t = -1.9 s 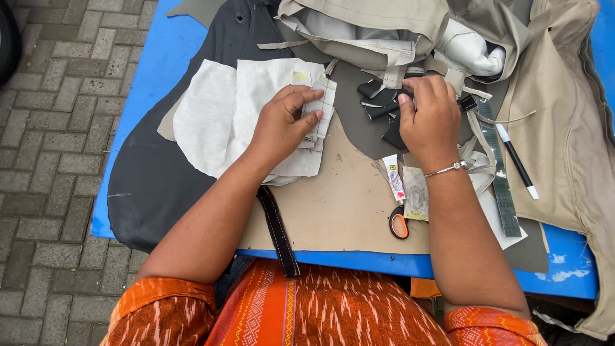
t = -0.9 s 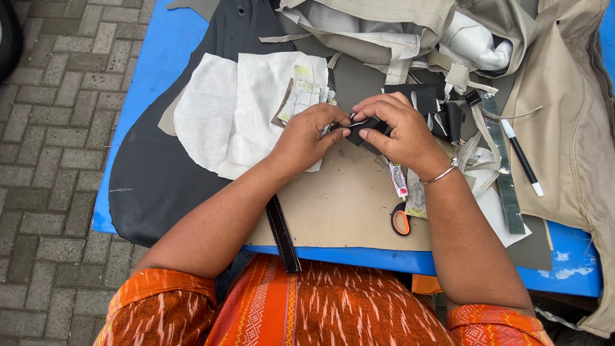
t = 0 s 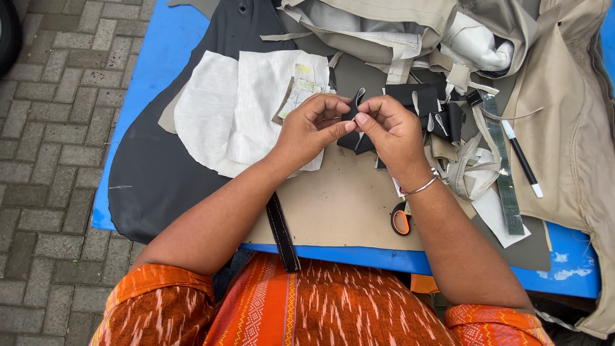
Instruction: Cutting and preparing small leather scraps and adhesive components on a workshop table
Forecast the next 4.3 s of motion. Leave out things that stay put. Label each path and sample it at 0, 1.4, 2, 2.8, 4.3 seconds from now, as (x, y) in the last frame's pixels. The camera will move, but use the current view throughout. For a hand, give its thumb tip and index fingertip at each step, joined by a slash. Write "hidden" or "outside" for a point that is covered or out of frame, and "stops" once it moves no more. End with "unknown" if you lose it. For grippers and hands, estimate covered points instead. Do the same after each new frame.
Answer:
small black leather scrap with pale backing: (355, 106) (357, 105) (370, 125) (310, 93) hidden
left hand: (352, 125)/(345, 110) (348, 117)/(348, 115) (341, 130)/(343, 133) (303, 119)/(309, 102) (342, 71)/(348, 69)
right hand: (361, 113)/(362, 109) (357, 116)/(360, 115) (391, 101)/(388, 100) (363, 143)/(360, 118) (358, 88)/(358, 75)

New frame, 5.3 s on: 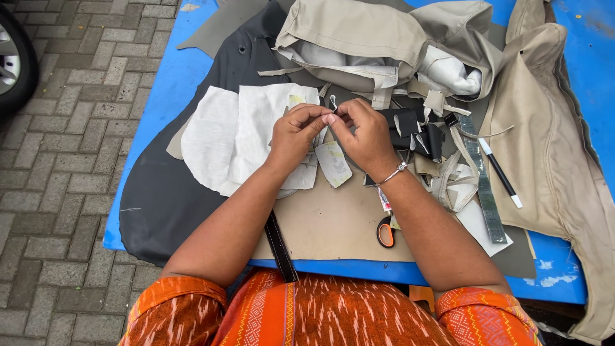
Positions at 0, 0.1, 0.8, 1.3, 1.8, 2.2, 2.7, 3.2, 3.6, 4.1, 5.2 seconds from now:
small black leather scrap with pale backing: (332, 106) (333, 106) (333, 105) (335, 107) (334, 107) (336, 111) (335, 128) (299, 116) (297, 106) hidden hidden
pale-backed rectangular leather scrap: (333, 163) (333, 163) (333, 163) (333, 163) (333, 163) (333, 163) (333, 163) (332, 164) (326, 133) (309, 120) hidden
small black leather scrap with yellow-edged backing: hidden hidden hidden hidden hidden hidden hidden hidden hidden (342, 121) (335, 111)
left hand: (330, 115)/(330, 109) (330, 116)/(330, 112) (331, 119)/(328, 108) (332, 117)/(331, 111) (331, 117)/(330, 112) (330, 120)/(329, 120) (316, 121)/(316, 104) (289, 128)/(297, 115) (338, 139)/(334, 113) (328, 123)/(319, 101) (326, 127)/(331, 119)
right hand: (333, 115)/(336, 114) (336, 113)/(339, 114) (341, 110)/(339, 114) (343, 109)/(341, 115) (341, 110)/(340, 114) (342, 114)/(341, 117) (355, 117)/(352, 123) (334, 155)/(331, 135) (343, 130)/(343, 123) (346, 137)/(343, 111) (351, 102)/(347, 100)

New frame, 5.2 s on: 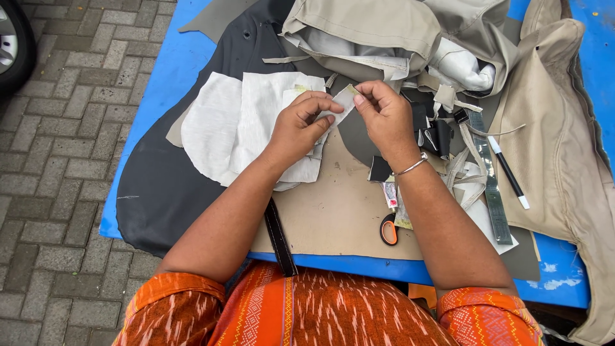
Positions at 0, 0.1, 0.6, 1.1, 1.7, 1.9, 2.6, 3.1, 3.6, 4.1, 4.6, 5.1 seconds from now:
larger black leather piece with grid-marked backing: hidden hidden hidden hidden hidden hidden hidden hidden hidden hidden (380, 117) (366, 114)
small black leather scrap with yellow-edged backing: (343, 102) (328, 97) (281, 102) (281, 102) (281, 102) (281, 102) (281, 102) (281, 102) (281, 102) hidden hidden hidden
small black leather scrap with pale backing: hidden hidden (373, 118) (351, 116) (351, 118) (349, 116) (330, 111) (341, 104) (335, 114) (313, 102) (305, 108) hidden
left hand: (331, 119)/(337, 110) (323, 115)/(324, 101) (342, 127)/(341, 112) (340, 113)/(340, 114) (341, 119)/(342, 114) (342, 120)/(343, 113) (317, 103)/(321, 102) (337, 118)/(331, 103) (337, 124)/(337, 106) (292, 99)/(289, 92) (293, 110)/(282, 89) (309, 101)/(307, 85)
right hand: (359, 93)/(355, 91) (371, 92)/(373, 84) (381, 115)/(381, 107) (359, 112)/(360, 105) (350, 124)/(352, 110) (350, 119)/(351, 110) (373, 102)/(366, 107) (355, 99)/(351, 92) (347, 102)/(341, 96) (343, 104)/(338, 95) (324, 148)/(322, 132) (368, 129)/(366, 106)

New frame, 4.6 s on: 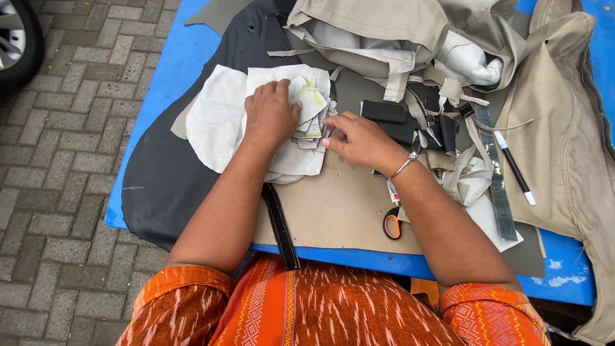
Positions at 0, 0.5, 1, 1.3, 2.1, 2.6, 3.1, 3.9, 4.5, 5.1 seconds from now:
orange and black scissors: (392, 219) (392, 219) (392, 219) (392, 219) (392, 219) (392, 219) (392, 219) (384, 173) (335, 103) (339, 101)
larger black leather piece with grid-marked backing: (384, 111) (370, 109) (348, 106) (346, 102) (345, 108) (352, 98) (341, 90) (336, 85) (346, 84) (353, 79)
left hand: (297, 104)/(287, 83) (313, 95)/(311, 78) (342, 111)/(333, 94) (339, 106)/(326, 90) (337, 104)/(335, 97) (336, 101)/(335, 92) (330, 102)/(317, 80) (324, 96)/(325, 84) (325, 92)/(332, 84) (340, 98)/(342, 80)
right hand: (327, 142)/(325, 126) (373, 124)/(371, 100) (360, 97)/(363, 76) (333, 122)/(345, 80) (353, 108)/(340, 94) (348, 102)/(368, 80) (399, 120)/(398, 116) (416, 167)/(406, 155) (369, 112)/(381, 80) (350, 135)/(358, 93)

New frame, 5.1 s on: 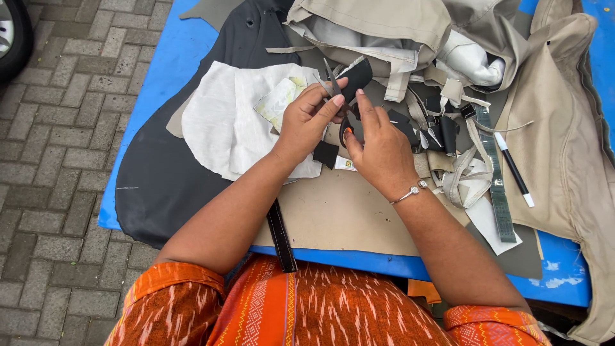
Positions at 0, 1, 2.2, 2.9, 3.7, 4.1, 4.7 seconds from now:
orange and black scissors: (341, 101) (351, 126) (393, 104) (379, 134) (379, 134) (379, 134) (384, 120)
larger black leather piece with grid-marked backing: (355, 78) (344, 90) (331, 80) (359, 98) (365, 110) (347, 112) (329, 87)
left hand: (341, 97)/(343, 79) (340, 102)/(327, 82) (328, 97)/(315, 71) (342, 108)/(340, 94) (352, 117)/(351, 111) (320, 93)/(317, 84) (321, 95)/(322, 75)
right hand: (350, 134)/(359, 92) (346, 136)/(342, 131) (391, 131)/(401, 93) (349, 130)/(358, 111) (378, 113)/(377, 120) (384, 113)/(381, 115) (386, 139)/(402, 120)

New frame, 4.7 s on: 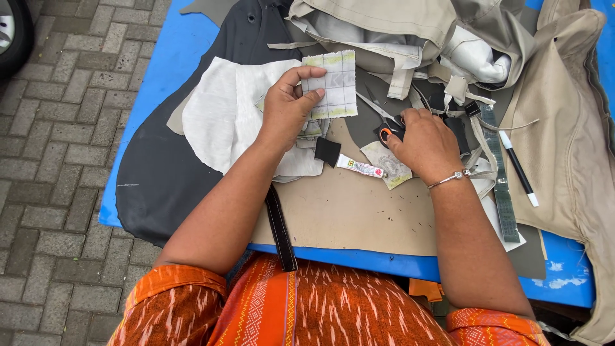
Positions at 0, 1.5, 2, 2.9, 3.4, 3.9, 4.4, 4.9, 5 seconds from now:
orange and black scissors: (385, 118) (343, 129) (347, 121) (353, 120) (354, 118) (356, 117) (360, 113) (365, 109) (365, 109)
larger black leather piece with grid-marked backing: (330, 85) (326, 65) (338, 71) (346, 78) (345, 82) (343, 82) (345, 90) (349, 102) (344, 105)
left hand: (322, 92)/(322, 73) (327, 88)/(311, 53) (335, 97)/(322, 62) (340, 103)/(329, 67) (344, 108)/(335, 73) (344, 111)/(338, 86) (346, 119)/(344, 92) (348, 131)/(351, 105) (350, 130)/(353, 103)
right hand: (387, 137)/(404, 118) (345, 144)/(338, 127) (354, 131)/(341, 126) (353, 128)/(346, 121) (354, 129)/(348, 121) (359, 130)/(355, 118) (359, 126)/(356, 119) (367, 122)/(362, 117) (369, 121)/(363, 116)

